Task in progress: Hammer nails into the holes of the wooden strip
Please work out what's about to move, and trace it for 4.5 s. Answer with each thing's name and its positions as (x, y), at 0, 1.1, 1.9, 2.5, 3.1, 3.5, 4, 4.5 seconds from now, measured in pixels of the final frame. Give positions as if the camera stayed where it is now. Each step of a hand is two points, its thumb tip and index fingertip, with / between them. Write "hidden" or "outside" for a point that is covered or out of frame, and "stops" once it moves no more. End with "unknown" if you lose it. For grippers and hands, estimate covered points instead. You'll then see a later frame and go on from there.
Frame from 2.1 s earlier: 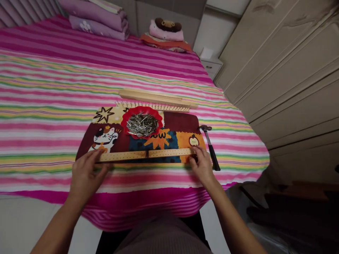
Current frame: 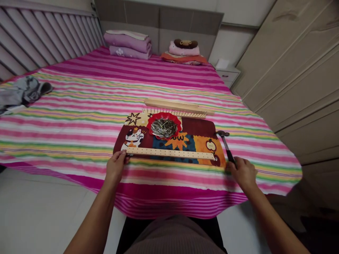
claw hammer with black handle: (227, 148) (228, 151) (228, 150) (240, 157) (198, 171) (182, 170) (173, 172) (152, 166)
small metal nail: hidden hidden hidden (140, 140) (127, 152) (130, 149) (133, 148) (136, 149)
left hand: (126, 151)/(126, 151) (151, 132)/(152, 131) unknown
right hand: (229, 161)/(231, 158) (228, 160)/(230, 159) (228, 159)/(230, 159) (234, 162)/(236, 164) (196, 183)/(196, 182) (182, 185)/(182, 184) (175, 188)/(173, 187) (158, 180)/(153, 171)

